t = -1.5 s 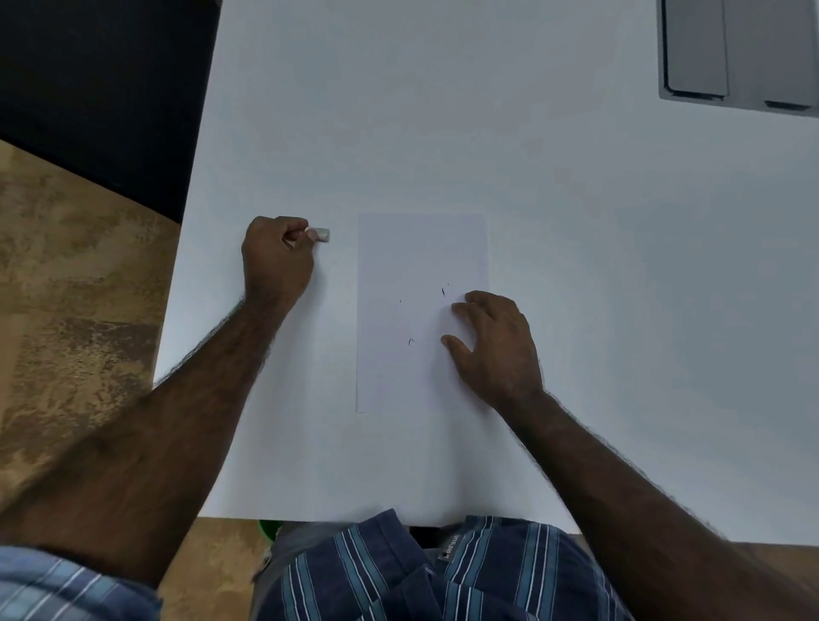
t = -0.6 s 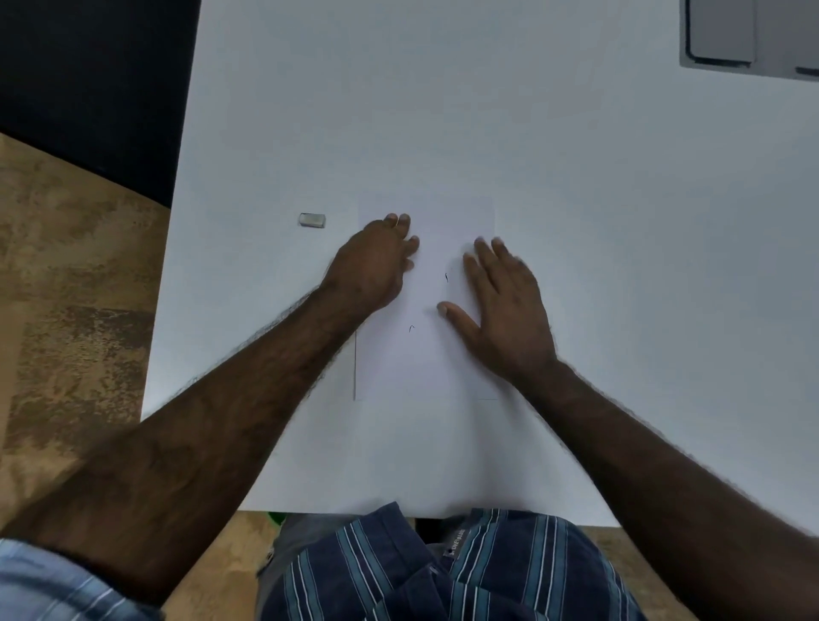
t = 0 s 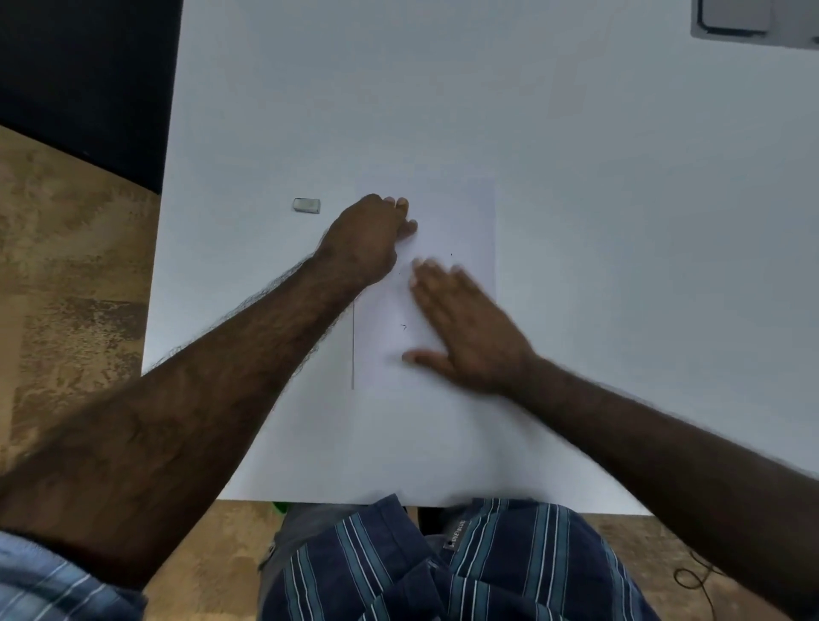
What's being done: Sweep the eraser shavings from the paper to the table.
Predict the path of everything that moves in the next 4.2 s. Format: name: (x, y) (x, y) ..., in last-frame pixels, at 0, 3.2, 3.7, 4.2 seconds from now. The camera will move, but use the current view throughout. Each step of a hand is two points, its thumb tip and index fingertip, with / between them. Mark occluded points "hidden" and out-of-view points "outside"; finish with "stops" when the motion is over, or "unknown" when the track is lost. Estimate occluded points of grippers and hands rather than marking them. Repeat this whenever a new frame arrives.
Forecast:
dark eraser shavings: (429, 279) hidden (295, 446) (295, 446)
left hand: (384, 231)/(410, 210) (379, 241)/(407, 214) (362, 284)/(373, 247) (360, 304)/(371, 270)
right hand: (407, 345)/(421, 273) (338, 453)/(348, 370) (369, 399)/(389, 331) (328, 464)/(336, 382)

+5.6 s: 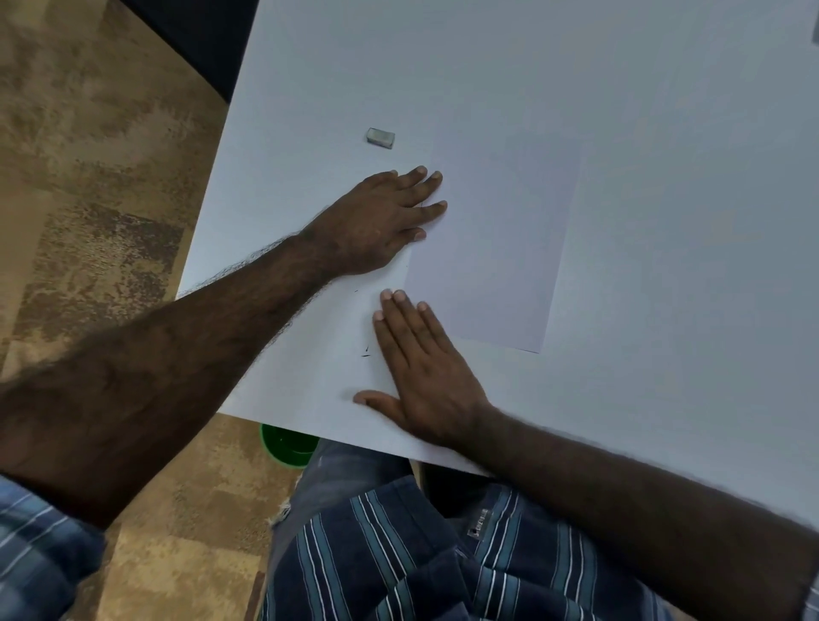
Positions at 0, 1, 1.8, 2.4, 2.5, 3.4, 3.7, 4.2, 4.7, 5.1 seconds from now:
white sheet of paper: (490, 233) (504, 225) stops
left hand: (422, 230)/(442, 199) (425, 212)/(449, 198) (422, 216)/(445, 200) (423, 213)/(448, 197) (422, 212)/(446, 192) (358, 278)/(346, 241) (305, 333)/(287, 297) (289, 404)/(278, 360) (303, 442)/(279, 389) (262, 482)/(230, 431)
right hand: (359, 389)/(385, 308) (369, 356)/(384, 286) (340, 375)/(363, 290) (340, 400)/(340, 318) (346, 405)/(347, 328) (413, 328)/(405, 305) (398, 370)/(382, 359) (377, 371)/(365, 353) (369, 398)/(356, 363) (291, 486)/(275, 445)

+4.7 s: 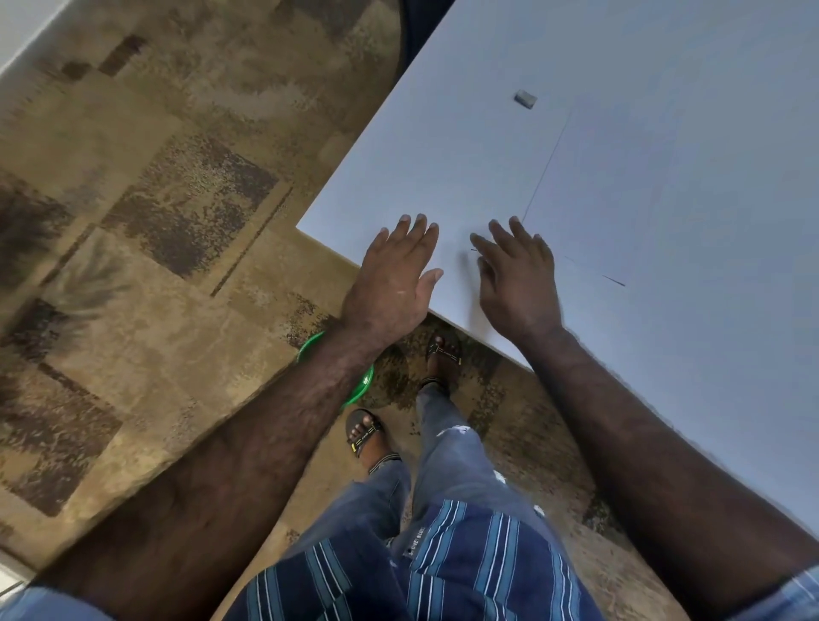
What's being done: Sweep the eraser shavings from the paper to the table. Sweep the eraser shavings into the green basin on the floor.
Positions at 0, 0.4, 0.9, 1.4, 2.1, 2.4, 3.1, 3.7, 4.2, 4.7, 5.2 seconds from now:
green plastic basin: (337, 369) (337, 369) (337, 369) (337, 369) (337, 369) (325, 370) (330, 381) (337, 395) (393, 379) (419, 369) (417, 369)
left hand: (435, 269)/(427, 225) (390, 295)/(379, 247) (317, 354)/(301, 319) (309, 391)/(286, 368) (320, 392)/(295, 378) (315, 397)/(287, 388) (295, 394)/(298, 397) (293, 411)/(287, 405) (340, 385)/(335, 377) (366, 372)/(360, 366) (363, 372)/(358, 365)
right hand: (487, 260)/(480, 235) (411, 305)/(408, 269) (339, 369)/(330, 339) (343, 387)/(328, 354) (361, 371)/(343, 344) (349, 372)/(344, 352) (357, 378)/(354, 356) (370, 394)/(388, 355) (445, 331)/(459, 284) (446, 343)/(467, 271) (458, 280)/(473, 218)

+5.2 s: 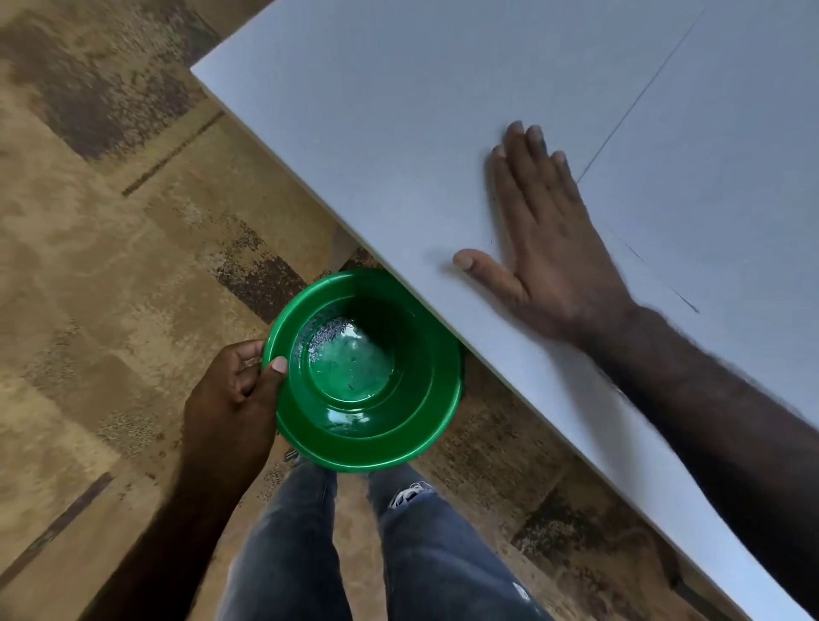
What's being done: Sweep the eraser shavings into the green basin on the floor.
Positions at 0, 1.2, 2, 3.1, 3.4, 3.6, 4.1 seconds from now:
green plastic basin: (362, 370) (354, 373) (292, 370) (232, 318) (240, 308) (245, 305) (247, 305)
left hand: (276, 354)/(271, 342) (262, 364)/(256, 349) (215, 369)/(210, 360) (191, 335)/(190, 324) (203, 326)/(203, 315) (211, 322)/(211, 314) (217, 321)/(211, 314)
right hand: (463, 243)/(512, 143) (440, 304)/(479, 199) (344, 381)/(373, 303) (268, 315)/(285, 275) (270, 304)/(285, 266) (274, 299)/(287, 263) (277, 301)/(290, 265)

